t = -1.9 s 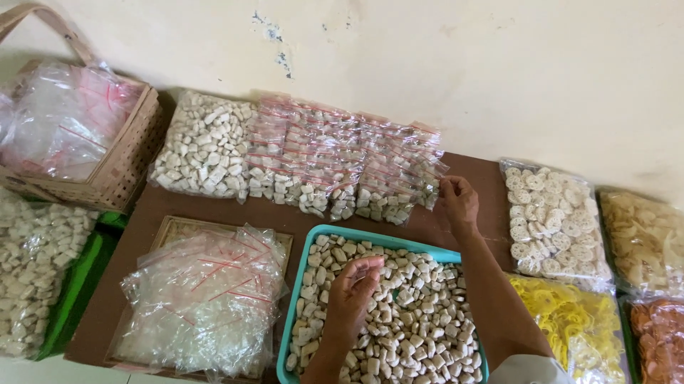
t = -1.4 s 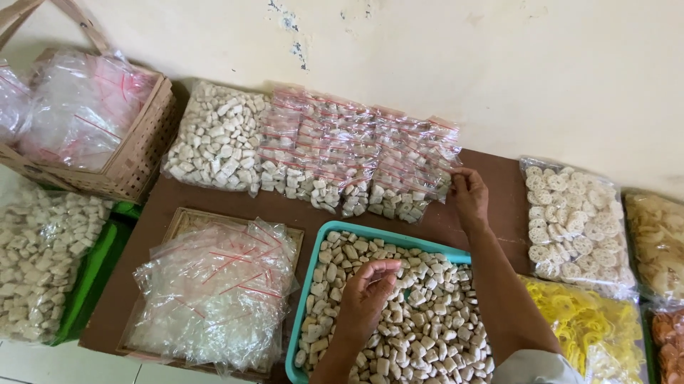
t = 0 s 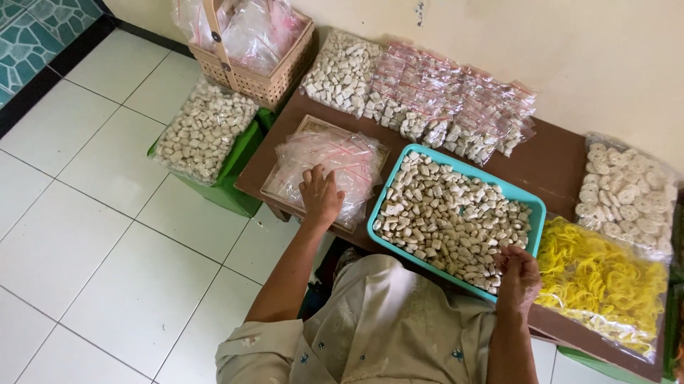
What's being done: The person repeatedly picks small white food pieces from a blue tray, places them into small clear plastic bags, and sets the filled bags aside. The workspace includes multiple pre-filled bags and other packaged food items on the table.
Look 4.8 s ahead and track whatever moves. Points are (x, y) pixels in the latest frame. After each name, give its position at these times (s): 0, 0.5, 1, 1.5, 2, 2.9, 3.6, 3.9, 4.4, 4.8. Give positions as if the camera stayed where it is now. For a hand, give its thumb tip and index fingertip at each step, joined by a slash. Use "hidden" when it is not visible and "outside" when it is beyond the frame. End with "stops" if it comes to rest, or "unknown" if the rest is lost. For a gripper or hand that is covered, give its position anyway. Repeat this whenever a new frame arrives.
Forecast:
small clear zip bag with red seal: hidden (340, 172) (365, 167) (441, 179) (461, 187) (459, 206) (462, 211) (466, 214) (448, 180) (448, 182)
left hand: (343, 192)/(333, 175) (348, 182)/(344, 177) (360, 161)/(355, 163) (426, 171)/(422, 171) (446, 180)/(443, 180) (459, 210)/(454, 205) (458, 209)/(474, 195) (461, 214)/(463, 212) (436, 178)/(437, 178) (433, 185)/(445, 179)
right hand: (516, 255)/(511, 249) (514, 252)/(508, 246) (504, 247)/(501, 241) (442, 210)/(445, 202) (489, 195)/(481, 190) (468, 214)/(470, 207) (473, 221)/(467, 207) (475, 215)/(473, 211) (449, 236)/(446, 223) (453, 239)/(452, 222)

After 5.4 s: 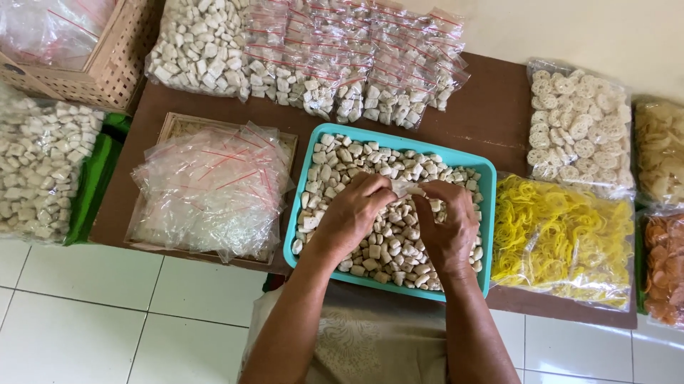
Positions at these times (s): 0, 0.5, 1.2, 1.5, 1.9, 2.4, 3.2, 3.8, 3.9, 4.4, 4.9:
small clear zip bag with red seal: (401, 192) (377, 163) (373, 163) (387, 173) (403, 192) (391, 178) (394, 180) (395, 181) (399, 184) (401, 189) (379, 171)
left hand: (381, 200)/(394, 198) (364, 179)/(376, 172) (361, 176)/(370, 173) (371, 185)/(384, 182) (381, 198)/(397, 197) (375, 190)/(388, 187) (374, 192)/(388, 190) (375, 193)/(388, 191) (378, 194)/(390, 194) (377, 203)/(393, 199) (360, 184)/(372, 178)
right hand: (420, 193)/(426, 185) (332, 243)/(336, 237) (401, 214)/(394, 201) (423, 210)/(423, 194) (442, 187)/(432, 166) (423, 228)/(419, 201) (428, 189)/(425, 174) (415, 199)/(415, 185) (422, 192)/(429, 175) (415, 191)/(424, 176) (396, 193)/(386, 185)

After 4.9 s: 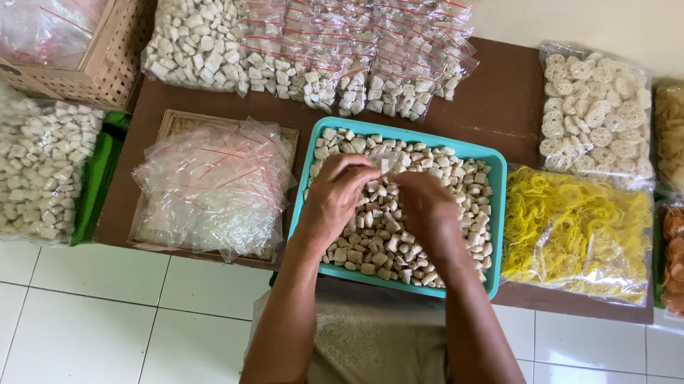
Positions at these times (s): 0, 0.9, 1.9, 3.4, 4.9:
small clear zip bag with red seal: (384, 165) (404, 180) (388, 166) (408, 192) (411, 193)
left hand: (364, 179)/(376, 173) (383, 193)/(398, 190) (374, 177)/(384, 172) (400, 194)/(405, 200) (420, 212)/(412, 208)
right hand: (402, 187)/(391, 180) (419, 186)/(427, 176) (384, 234)/(388, 223) (412, 206)/(411, 186) (422, 201)/(416, 191)

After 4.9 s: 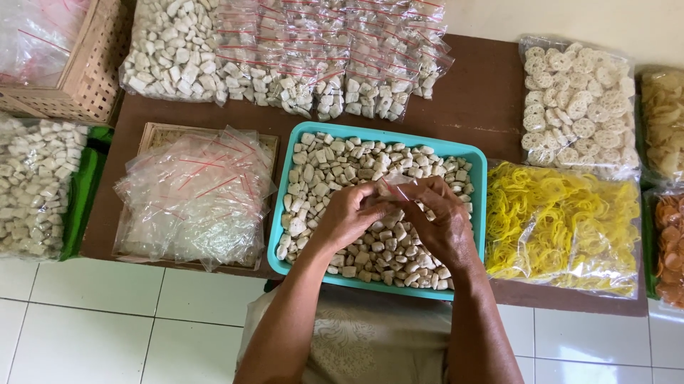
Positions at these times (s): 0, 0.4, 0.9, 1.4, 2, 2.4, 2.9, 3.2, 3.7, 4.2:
small clear zip bag with red seal: (389, 194) (374, 176) (380, 176) (368, 171) (366, 175) (377, 186) (374, 195) (375, 197) (373, 181) (384, 195)
left hand: (399, 213)/(392, 209) (383, 186)/(376, 171) (384, 198)/(377, 179) (377, 188)/(370, 172) (374, 193)/(367, 177) (379, 206)/(376, 184) (382, 216)/(379, 198) (383, 208)/(379, 195) (374, 191)/(375, 169) (387, 211)/(389, 196)
right hand: (399, 202)/(393, 192) (431, 202)/(424, 183) (407, 219)/(397, 210) (405, 223)/(399, 204) (380, 212)/(385, 205) (423, 179)/(432, 164) (390, 194)/(390, 184) (393, 205)/(389, 192) (404, 213)/(398, 197) (409, 188)/(412, 177)

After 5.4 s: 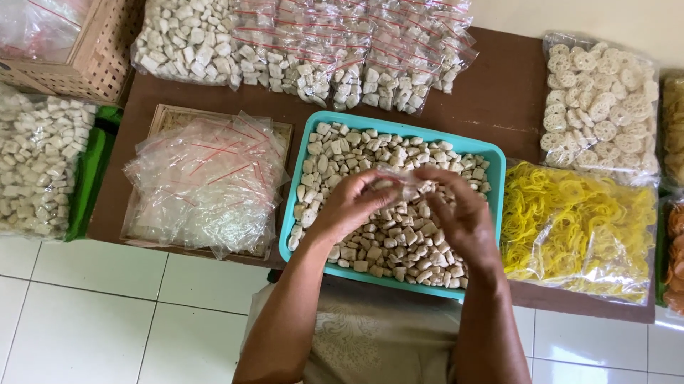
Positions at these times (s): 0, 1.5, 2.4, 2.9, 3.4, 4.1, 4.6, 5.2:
small clear zip bag with red seal: (397, 187) (393, 198) (392, 192) (396, 192) (394, 192) (398, 204) (397, 211) (409, 202)
left hand: (396, 195)/(399, 183) (402, 212)/(402, 198) (405, 203)/(402, 200) (408, 211)/(403, 191) (401, 208)/(396, 186) (406, 196)/(408, 187) (406, 192)/(411, 197) (409, 194)/(410, 187)
right hand: (426, 196)/(415, 174) (414, 198)/(418, 188) (413, 206)/(408, 187) (421, 200)/(416, 181) (423, 199)/(411, 180) (414, 203)/(414, 198) (416, 206)/(410, 204) (426, 190)/(434, 167)

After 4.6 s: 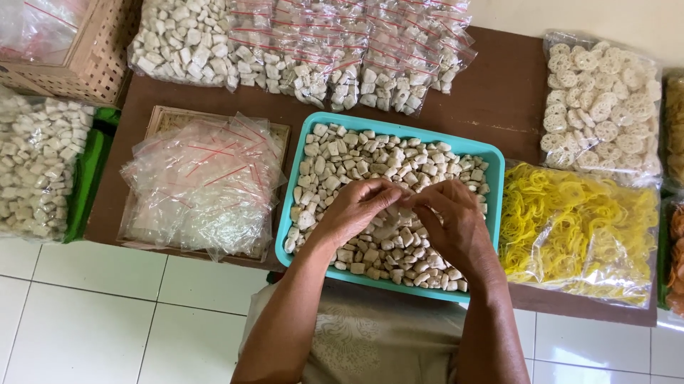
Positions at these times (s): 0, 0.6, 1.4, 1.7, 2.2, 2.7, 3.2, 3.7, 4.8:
small clear zip bag with red seal: (394, 211) (406, 202) (471, 101) (455, 94) (447, 82) stops
left hand: (403, 192)/(408, 196) (406, 193)/(408, 186) (378, 159)/(387, 152) (385, 160)/(397, 155) (393, 162)/(401, 157) (361, 192)/(374, 173) (228, 202)/(214, 191) (234, 159)/(212, 156) (275, 165)/(263, 163)
right hand: (414, 206)/(407, 204) (424, 190)/(431, 166) (495, 99)/(498, 98) (473, 84)/(476, 86) (458, 78)/(470, 60) (464, 213)/(456, 203) (466, 235)/(455, 228) (464, 233)/(450, 227) (455, 235)/(444, 228)

